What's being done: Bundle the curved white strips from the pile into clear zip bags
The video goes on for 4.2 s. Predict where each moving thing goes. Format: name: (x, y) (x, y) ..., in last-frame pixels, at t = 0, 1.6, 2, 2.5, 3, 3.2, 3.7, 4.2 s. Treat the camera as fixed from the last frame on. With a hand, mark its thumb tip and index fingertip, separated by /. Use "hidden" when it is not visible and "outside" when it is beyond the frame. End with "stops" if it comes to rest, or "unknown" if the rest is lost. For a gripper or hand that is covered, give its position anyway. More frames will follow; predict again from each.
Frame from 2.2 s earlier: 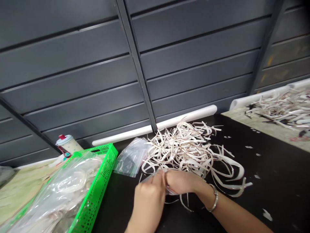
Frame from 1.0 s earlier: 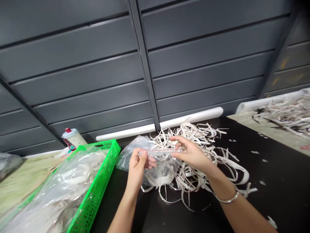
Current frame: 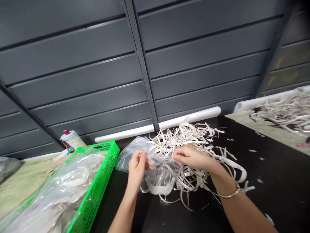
right hand: (174, 157)/(178, 165) (190, 144)/(194, 152) (189, 144)/(189, 149) (195, 161)/(187, 153) (182, 141)/(177, 137) (176, 128)/(173, 125) (176, 130)/(178, 122) (177, 152)/(180, 154)

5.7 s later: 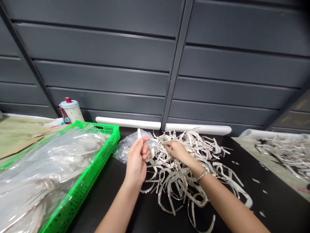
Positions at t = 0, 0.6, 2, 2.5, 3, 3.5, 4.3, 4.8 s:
bundle of curved white strips: (142, 144) (142, 145) (166, 154) (153, 149) (151, 148) (161, 162) (147, 145) (145, 144)
left hand: (145, 138)/(149, 140) (142, 139)/(151, 140) (169, 150)/(172, 153) (154, 143)/(160, 144) (159, 145)/(157, 140) (166, 150)/(166, 146) (160, 147)/(159, 140) (158, 146)/(159, 144)
right hand: (169, 147)/(164, 147) (168, 150)/(168, 154) (160, 186)/(160, 192) (174, 153)/(167, 151) (173, 150)/(169, 150) (182, 163)/(181, 162) (183, 151)/(179, 148) (179, 166)/(175, 170)

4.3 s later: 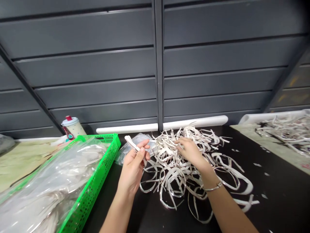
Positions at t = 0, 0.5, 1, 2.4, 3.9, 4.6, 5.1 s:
bundle of curved white strips: (136, 148) (134, 147) (144, 149) (159, 153) (138, 146) (145, 148) (131, 150)
left hand: (145, 148)/(147, 141) (144, 147)/(147, 145) (154, 151)/(157, 147) (165, 159)/(171, 162) (146, 147)/(149, 146) (152, 151)/(154, 145) (134, 144)/(135, 140)
right hand: (178, 148)/(174, 146) (176, 162)/(173, 167) (169, 148)/(165, 140) (160, 167)/(163, 162) (178, 140)/(178, 136) (158, 155)/(159, 154) (166, 149)/(167, 146)

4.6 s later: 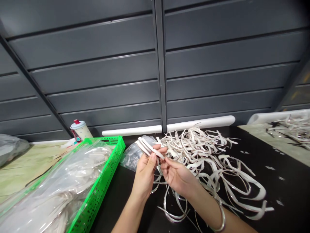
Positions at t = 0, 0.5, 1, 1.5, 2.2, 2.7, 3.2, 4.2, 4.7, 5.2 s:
bundle of curved white strips: (149, 150) (135, 152) (135, 151) (136, 151) (149, 154) (151, 161) (156, 165) (159, 163) (177, 180) (221, 151)
left hand: (156, 153)/(158, 147) (138, 146)/(139, 142) (143, 148)/(141, 147) (145, 149)/(142, 145) (159, 154)/(160, 156) (153, 150)/(155, 152) (153, 150)/(158, 154) (154, 153)/(157, 152) (183, 170)/(184, 168) (146, 156)/(144, 155)
right hand: (162, 157)/(163, 156) (170, 151)/(171, 148) (171, 175)/(168, 176) (175, 145)/(177, 145) (164, 157)/(167, 156) (163, 166)/(161, 162) (157, 174)/(157, 177) (160, 177)/(165, 177) (194, 227)/(177, 225) (217, 159)/(206, 170)

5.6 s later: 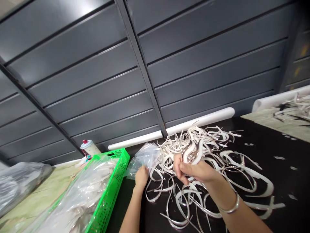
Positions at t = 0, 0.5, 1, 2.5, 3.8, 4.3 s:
bundle of curved white strips: (193, 151) (179, 164) (177, 159) (173, 161) (178, 163) (175, 163)
clear zip bag: (142, 162) (146, 165) (145, 168) (152, 176) (154, 176) (155, 174)
left hand: (149, 169)/(147, 169) (155, 169)/(155, 172) (151, 170)/(153, 172) (157, 168)/(156, 180) (144, 170)/(150, 168) (148, 168)/(150, 171)
right hand: (179, 167)/(178, 178) (160, 166)/(165, 174) (159, 161)/(164, 168) (156, 179)/(161, 180) (160, 176)/(161, 180) (177, 151)/(178, 163)

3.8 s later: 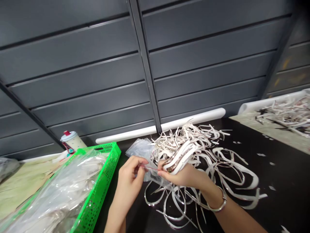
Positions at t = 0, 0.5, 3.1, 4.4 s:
bundle of curved white strips: (181, 159) (183, 158) hidden (161, 184)
clear zip bag: (154, 172) (155, 171) (163, 184) (159, 174)
left hand: (143, 166)/(149, 164) (147, 164)/(149, 167) (154, 177)/(160, 166) (145, 155)/(143, 161)
right hand: (160, 172)/(161, 177) (188, 145)/(186, 158) (154, 186)/(157, 191) (170, 154)/(175, 155)

